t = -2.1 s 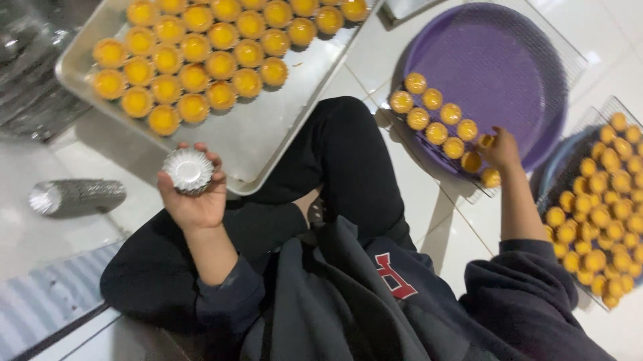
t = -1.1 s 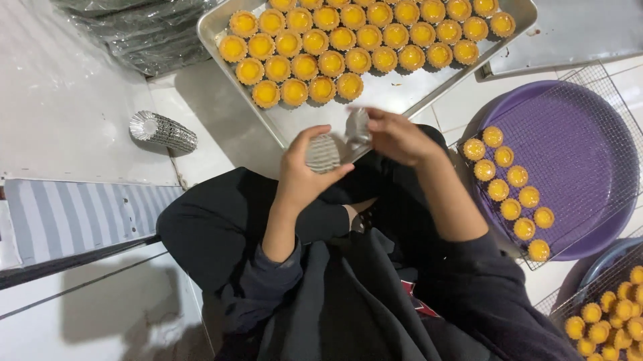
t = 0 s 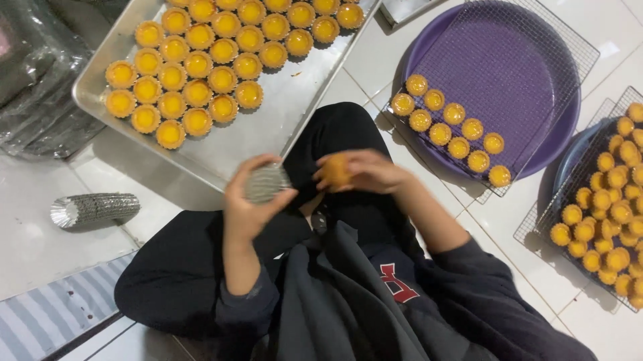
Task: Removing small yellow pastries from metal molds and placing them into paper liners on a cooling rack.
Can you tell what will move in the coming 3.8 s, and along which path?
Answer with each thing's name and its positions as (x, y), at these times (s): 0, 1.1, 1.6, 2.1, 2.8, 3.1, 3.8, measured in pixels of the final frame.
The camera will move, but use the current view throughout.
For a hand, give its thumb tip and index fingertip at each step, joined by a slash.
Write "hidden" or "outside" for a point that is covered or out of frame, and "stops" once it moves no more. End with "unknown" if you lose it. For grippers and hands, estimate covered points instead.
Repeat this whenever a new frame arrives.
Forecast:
stack of fluted metal molds: (266, 183) (250, 181) (246, 175) (244, 182) stops
yellow egg tart: (335, 171) (517, 166) stops
yellow egg tart: (248, 95) (248, 95) (248, 95) (249, 99) hidden hidden (522, 124)
fluted metal mold: (248, 97) (248, 97) (248, 97) (257, 96) (261, 178) (308, 181) (312, 162)
left hand: (298, 193)/(276, 159) (242, 181)/(240, 150) (180, 181)/(165, 175) (196, 170)/(178, 169) (282, 193)/(256, 159) (327, 203)/(305, 166) (330, 186)/(315, 142)
right hand: (350, 165)/(321, 160) (301, 198)/(282, 138) (261, 185)/(235, 164) (266, 110)/(256, 86) (272, 176)/(250, 172) (320, 178)/(288, 174) (499, 120)/(501, 118)

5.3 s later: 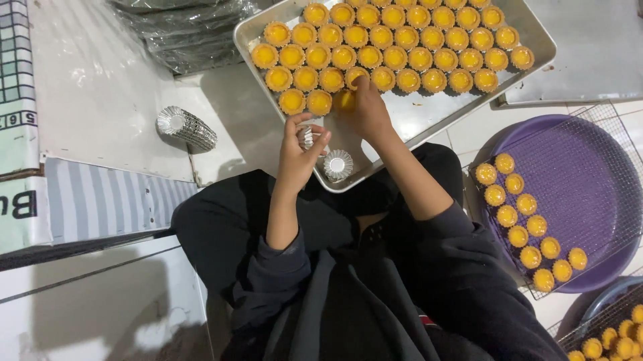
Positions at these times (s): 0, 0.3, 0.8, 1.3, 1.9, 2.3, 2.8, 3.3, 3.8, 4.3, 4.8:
fluted metal mold: (309, 138) (314, 138) (352, 153) (337, 141) (312, 142) (286, 135) (271, 142) (326, 154) (374, 172) (320, 144) (280, 148)
yellow egg tart: (346, 101) (362, 101) (380, 125) (402, 154) (580, 233) (570, 242) stops
fluted metal mold: (346, 103) (359, 101) (363, 151) (337, 140) (306, 142) (283, 135) (271, 142) hidden hidden hidden hidden
yellow egg tart: (318, 102) (318, 102) (318, 102) (318, 102) (318, 102) (318, 102) (316, 101) (351, 133) (392, 171) (563, 204) (561, 223)
fluted metal mold: (318, 104) (318, 104) (318, 104) (318, 104) (318, 104) (318, 104) (316, 103) (340, 149) (381, 177) (312, 144) (278, 148)
left hand: (328, 134)/(310, 116) (341, 141)/(316, 116) (376, 168)/(364, 131) (341, 149)/(333, 115) (285, 119)/(311, 119) (251, 124)/(279, 116) (275, 127)/(255, 115) (350, 168)/(338, 133) (399, 198)/(396, 158) (287, 125)/(314, 119) (267, 138)/(256, 117)
right hand: (342, 109)/(354, 81) (358, 96)/(361, 91) (375, 146)/(353, 145) (417, 146)/(384, 143) (559, 235)/(578, 233) (516, 166)/(533, 151) (306, 111)/(325, 88) (353, 155)/(335, 142) (396, 181)/(368, 166) (542, 203)/(566, 199) (498, 150)/(508, 138)

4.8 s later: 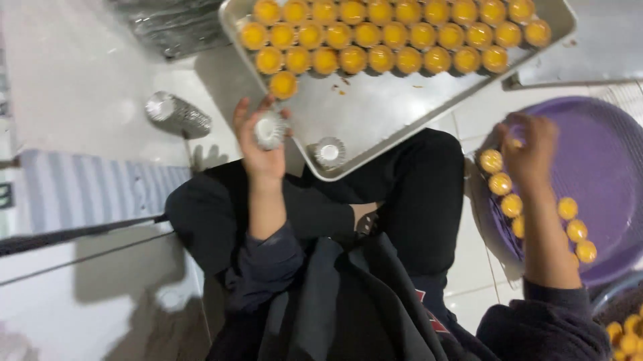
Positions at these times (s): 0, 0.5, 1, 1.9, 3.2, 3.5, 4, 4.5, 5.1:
fluted metal mold: (268, 130) (329, 134) (366, 144) hidden hidden hidden hidden (357, 143) (357, 143)
fluted metal mold: (268, 130) (325, 135) (364, 144) hidden hidden hidden hidden hidden hidden
yellow egg tart: (282, 85) (282, 85) (282, 85) (288, 105) (405, 162) (492, 142) (566, 173) (561, 180) (554, 188)
fluted metal mold: (282, 87) (282, 87) (282, 87) (290, 106) (385, 156) (370, 138) (356, 141) stops
left hand: (256, 120)/(245, 99) (264, 123)/(300, 98) (194, 137)/(238, 95) (194, 129)/(217, 101) (410, 173)/(413, 137) (391, 150)/(375, 132) (361, 153)/(358, 139) (325, 128)/(314, 116) (267, 108)/(252, 106)
right hand: (500, 130)/(512, 117) (332, 160)/(319, 111) (363, 161)/(358, 136) (294, 122)/(284, 76) (401, 153)/(374, 152) (509, 141)/(471, 125) (546, 179)/(566, 173) (553, 152)/(577, 136) (290, 82)/(281, 42)

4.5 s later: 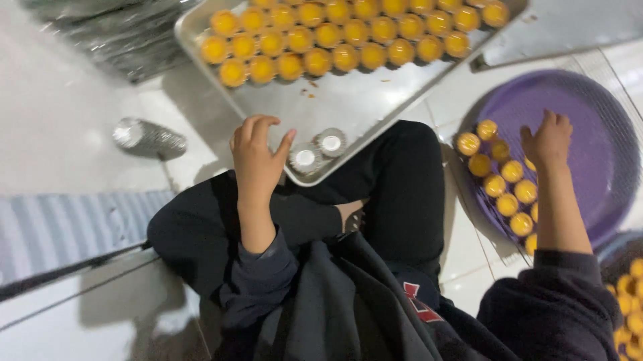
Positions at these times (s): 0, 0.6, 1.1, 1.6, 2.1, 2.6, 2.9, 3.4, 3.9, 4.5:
yellow egg tart: (261, 69) (254, 66) (297, 81) (345, 96) (398, 113) (431, 116) (545, 115) (513, 142) (518, 147) (529, 158)
fluted metal mold: (261, 71) (259, 68) (257, 125) (313, 148) (332, 146) (321, 147) (321, 147) (321, 147) (321, 147) hidden
yellow egg tart: (289, 66) (289, 66) (289, 66) (289, 66) (289, 66) (289, 66) (287, 65) (281, 68) (281, 62) (333, 132)
fluted metal mold: (289, 68) (289, 68) (289, 68) (289, 68) (289, 68) (289, 68) (287, 67) (281, 70) (281, 64) (331, 134)
left hand: (292, 135)/(279, 125) (231, 122)/(215, 121) (270, 136)/(240, 104) (333, 172)/(306, 131) (351, 169)/(327, 114) (296, 85)/(272, 61) (292, 79)/(269, 62) (288, 81)/(265, 64) (290, 73)/(265, 52) (329, 159)/(336, 118)
right hand: (526, 130)/(547, 112) (254, 91)/(239, 51) (253, 116)/(250, 113) (326, 133)/(305, 145) (424, 107)/(392, 96) (454, 118)/(423, 98) (525, 114)/(539, 107) (497, 145)/(508, 145) (517, 122)/(536, 113) (329, 150)/(329, 117)

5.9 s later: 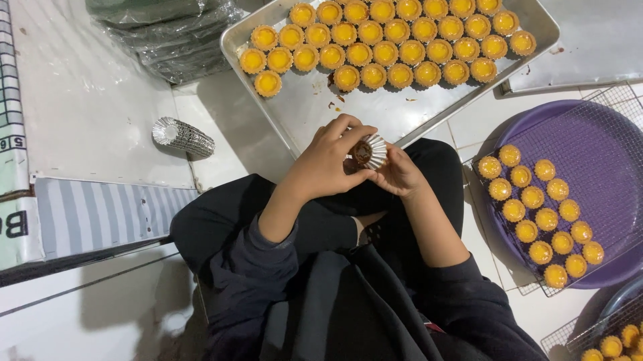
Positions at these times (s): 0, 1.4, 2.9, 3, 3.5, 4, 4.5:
fluted metal mold: (370, 151) (348, 150) (350, 153) (350, 153) (350, 153) hidden hidden
yellow egg tart: (347, 78) (347, 78) (346, 74) (346, 75) (349, 83) (354, 102) (358, 121)
fluted metal mold: (347, 80) (347, 80) (352, 75) (352, 76) (352, 84) (342, 127) (326, 127)
left hand: (369, 172)/(375, 133) (350, 162)/(345, 141) (335, 140)/(321, 119) (334, 139)/(319, 118) (333, 128)/(309, 101) (349, 146)/(329, 109) (343, 142)/(325, 105)
right hand: (395, 150)/(366, 142) (498, 70)/(506, 61) (352, 94)/(349, 59) (353, 92)/(348, 57) (361, 75)/(340, 75) (365, 117)/(343, 121) (370, 93)/(355, 114)

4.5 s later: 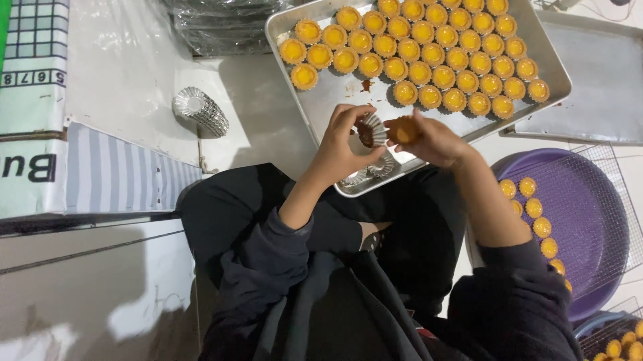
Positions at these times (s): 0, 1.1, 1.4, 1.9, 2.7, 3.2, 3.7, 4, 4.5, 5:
yellow egg tart: (403, 131) (436, 135) stops
fluted metal mold: (370, 130) (382, 161) (382, 161) hidden hidden hidden hidden hidden hidden hidden
yellow egg tart: (405, 93) (408, 94) (390, 98) (395, 112) (403, 134) stops
fluted metal mold: (405, 95) (407, 96) (392, 99) (385, 141) (382, 160) (382, 157) hidden hidden hidden hidden
yellow egg tart: (430, 97) (430, 97) (430, 97) (430, 97) (430, 97) (426, 98) (415, 119) (405, 136) (454, 129) (454, 135)
fluted metal mold: (430, 99) (430, 99) (430, 99) (430, 99) (430, 99) (426, 100) (385, 137) (383, 132) (382, 160) (382, 160)
left hand: (382, 148)/(375, 110) (391, 176)/(380, 135) (385, 145)/(370, 107) (399, 163)/(394, 123) (391, 181)/(384, 141) (394, 159)/(373, 119) (393, 158)/(391, 119) (395, 150)/(389, 107) (351, 186)/(352, 160) (360, 168)/(357, 139)
right hand: (413, 108)/(386, 125) (404, 105)/(414, 80) (381, 109)/(390, 90) (401, 135)/(379, 134) (400, 150)/(395, 125) (417, 108)/(435, 80) (397, 132)/(374, 126) (416, 127)/(389, 125) (453, 134)/(463, 117) (436, 106)/(454, 93)

